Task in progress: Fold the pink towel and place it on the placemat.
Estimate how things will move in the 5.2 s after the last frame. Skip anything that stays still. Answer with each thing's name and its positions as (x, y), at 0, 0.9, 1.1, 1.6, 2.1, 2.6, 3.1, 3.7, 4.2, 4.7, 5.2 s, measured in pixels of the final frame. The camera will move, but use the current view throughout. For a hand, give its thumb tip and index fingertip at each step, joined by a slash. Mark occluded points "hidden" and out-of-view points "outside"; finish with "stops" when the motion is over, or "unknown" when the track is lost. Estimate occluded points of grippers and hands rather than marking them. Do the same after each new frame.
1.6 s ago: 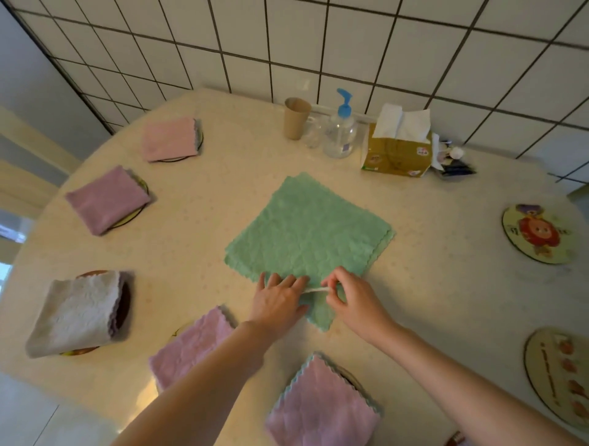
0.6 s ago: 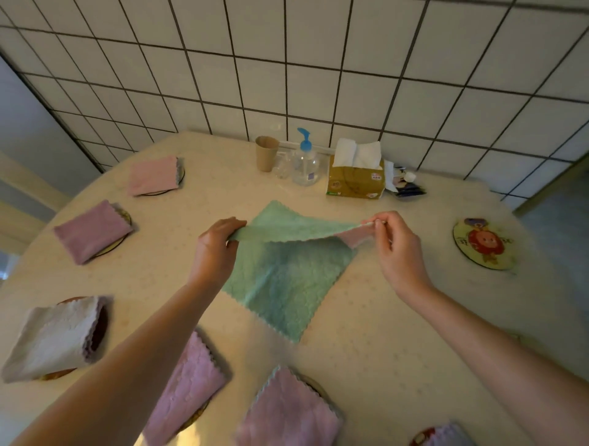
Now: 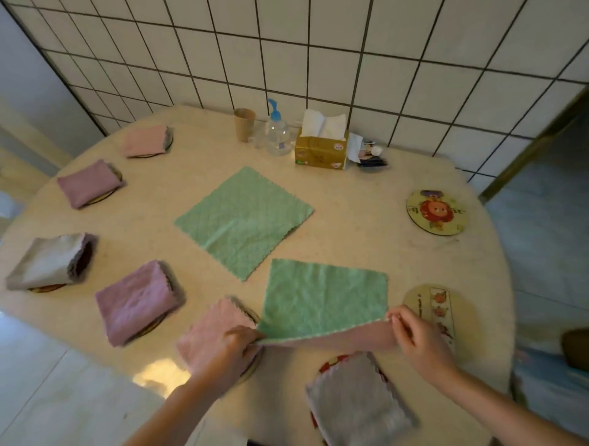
pink and green two-sided towel: (324, 308) (329, 295) (330, 295) (329, 296) (330, 293) (331, 291) (353, 211) (337, 269) (337, 269) (334, 270) (334, 294)
left hand: (267, 358)/(260, 350) (278, 266)/(275, 273) (278, 267)/(274, 274) (274, 296)/(266, 283) (306, 338)/(320, 326) (264, 328)/(280, 309) (300, 195)/(309, 191) (326, 325)/(334, 296) (306, 267)/(303, 240) (324, 300)/(330, 285) (315, 328)/(326, 306)
right hand: (392, 318)/(387, 325) (393, 276)/(394, 277) (391, 277)/(393, 278) (386, 291)/(392, 279) (370, 358)/(358, 335) (377, 323)/(367, 318) (400, 246)/(394, 252) (341, 326)/(339, 325) (340, 321)/(332, 318) (362, 255)/(355, 251) (371, 324)/(347, 304)

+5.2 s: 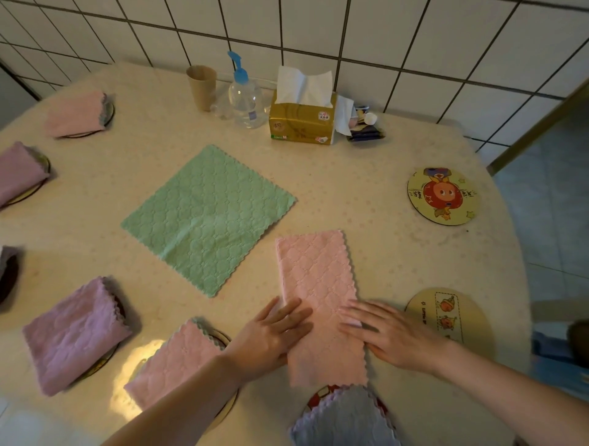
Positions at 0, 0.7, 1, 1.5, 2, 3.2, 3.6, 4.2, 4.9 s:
pink and green two-sided towel: (322, 308) (312, 263) (315, 267) (315, 270) (317, 269) (323, 270) (362, 290) (444, 337) (435, 333)
left hand: (301, 353)/(313, 323) (287, 248)/(294, 264) (297, 259)/(292, 259) (290, 261)/(286, 274) (298, 271)/(286, 252) (293, 266)/(269, 255) (334, 285)/(325, 274) (416, 329)/(412, 318) (402, 327)/(397, 319)
right hand: (367, 342)/(339, 321) (341, 252)/(348, 270) (339, 254)/(344, 262) (341, 256)/(352, 258) (346, 253)/(345, 233) (346, 250)/(354, 256) (382, 261)/(385, 269) (481, 315)/(477, 302) (463, 304)/(460, 294)

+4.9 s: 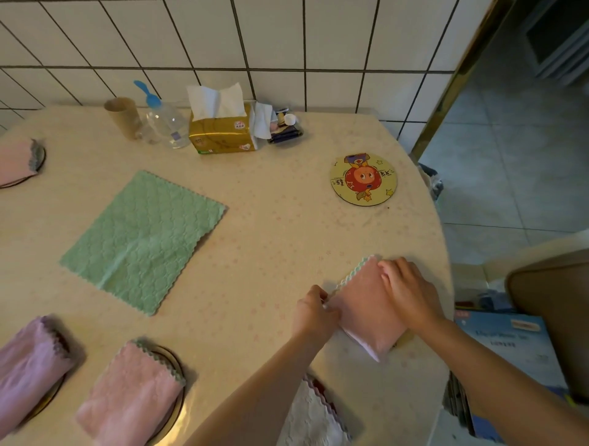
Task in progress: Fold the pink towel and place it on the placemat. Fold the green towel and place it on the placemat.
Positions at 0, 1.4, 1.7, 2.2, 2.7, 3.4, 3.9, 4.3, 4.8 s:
pink and green two-sided towel: (368, 308) (382, 301) stops
green and pink two-sided towel: (144, 239) (138, 234) (155, 248) (147, 282) (168, 271) (171, 267) (165, 266) (168, 266) (145, 275)
left hand: (332, 309)/(328, 302) (90, 295)/(104, 280) (86, 290)/(99, 289) (70, 322)/(67, 326) (93, 271)/(93, 280) (80, 261)/(81, 263) (130, 328)/(139, 296) (96, 335)/(112, 304) (66, 264)/(71, 263)
right hand: (385, 276)/(384, 267) (127, 291)/(134, 291) (139, 299)/(157, 296) (199, 316)/(191, 318) (219, 239)/(213, 238) (229, 228)/(226, 226) (199, 306)/(181, 294) (229, 298)/(206, 284) (157, 331)/(147, 324)

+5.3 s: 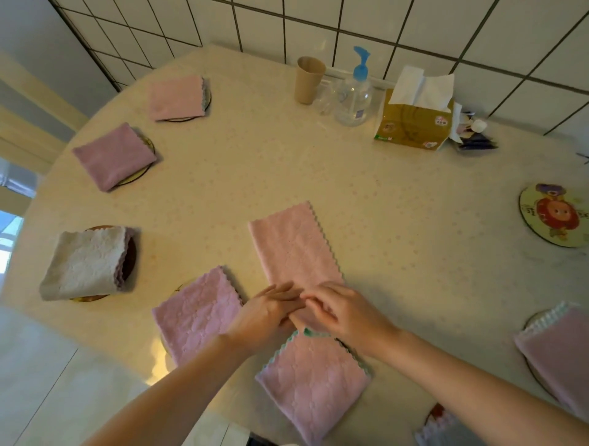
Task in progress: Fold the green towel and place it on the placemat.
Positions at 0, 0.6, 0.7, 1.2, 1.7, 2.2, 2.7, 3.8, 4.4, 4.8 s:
green and pink two-sided towel: (299, 262) (298, 268) (297, 264) (288, 242) (285, 242) (290, 240) (288, 244) (402, 272) (586, 241) (557, 215)
left hand: (301, 314)/(310, 301) (282, 310)/(290, 292) (281, 304)/(286, 292) (258, 232)/(258, 241) (255, 230)/(245, 222) (276, 247)/(258, 222) (270, 262)/(251, 223) (377, 263)/(372, 260) (547, 235)/(534, 232) (528, 207)/(513, 211)
right hand: (310, 300)/(301, 294) (352, 297)/(321, 286) (344, 290)/(323, 279) (315, 225)/(317, 232) (305, 212)/(316, 218) (320, 212)/(330, 199) (326, 262)/(328, 237) (432, 269)/(432, 268) outside outside

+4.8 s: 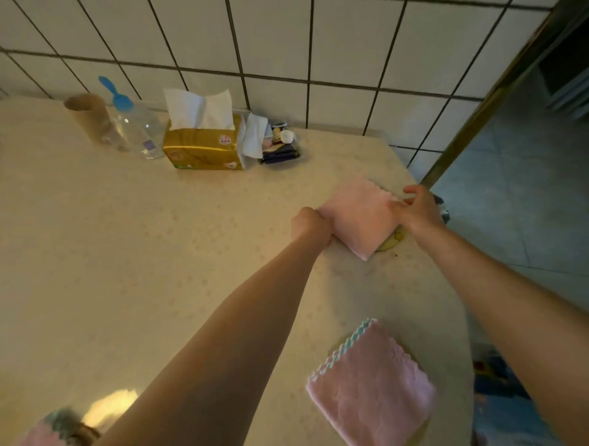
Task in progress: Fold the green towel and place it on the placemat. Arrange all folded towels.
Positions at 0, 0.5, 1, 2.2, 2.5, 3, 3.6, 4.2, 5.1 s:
pink and green two-sided towel: (373, 386) (373, 386) (373, 386) (361, 382) (350, 378) (352, 383) (360, 378) (385, 351) (385, 351)
green and pink two-sided towel: (361, 217) (364, 217) (364, 217) (355, 210) (363, 212) (364, 208) (365, 206) (378, 197) (378, 197)
pink folded towel with green edge: (46, 432) (46, 432) (46, 432) (46, 432) (46, 432) (46, 432) (46, 432) (46, 432) outside
left hand: (328, 215)/(321, 221) (310, 280)/(308, 277) outside (378, 398)/(350, 392) (374, 413)/(353, 401) (386, 438)/(366, 420) (383, 442)/outside outside outside
right hand: (390, 197)/(406, 189) (405, 252)/(417, 248) (394, 379)/(393, 367) (373, 218)/(371, 210) (392, 216)/(380, 203) (397, 212)/(396, 197) (403, 226)/(425, 204) (292, 433)/(283, 416) outside

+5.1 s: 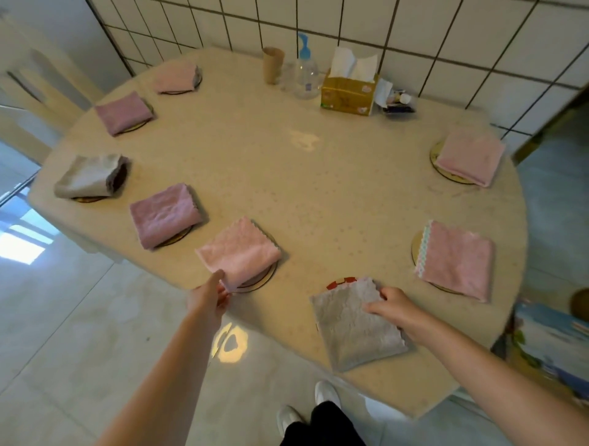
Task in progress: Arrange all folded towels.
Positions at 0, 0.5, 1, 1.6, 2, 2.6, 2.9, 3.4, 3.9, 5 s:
gray folded towel: (357, 323) (356, 314) (356, 318) (365, 312) (365, 312) (365, 312) (365, 312) (365, 312) (365, 312) hidden
pink folded towel with green edge: (238, 253) (248, 261) (248, 262) (254, 258) stops
lilac folded towel: (165, 215) (165, 215) (165, 215) (165, 215) (165, 215) (161, 212) (155, 206) (152, 209) (152, 209) (148, 204)
left hand: (227, 274)/(225, 282) (258, 287)/(252, 283) (254, 290)/(252, 293) (207, 289)/(208, 286) (109, 240)/(110, 239) (79, 191)/(85, 195) (85, 179)/(88, 190) (75, 188)/(78, 189) (73, 182)/(74, 177) (47, 161)/(38, 164)
right hand: (363, 307)/(362, 299) (372, 309)/(368, 303) (373, 311)/(378, 312) (313, 260)/(311, 263) (192, 230)/(189, 230) (173, 224)/(175, 227) (160, 211)/(171, 212) (164, 211)/(176, 212) (165, 212)/(180, 212) (161, 161)/(163, 166)

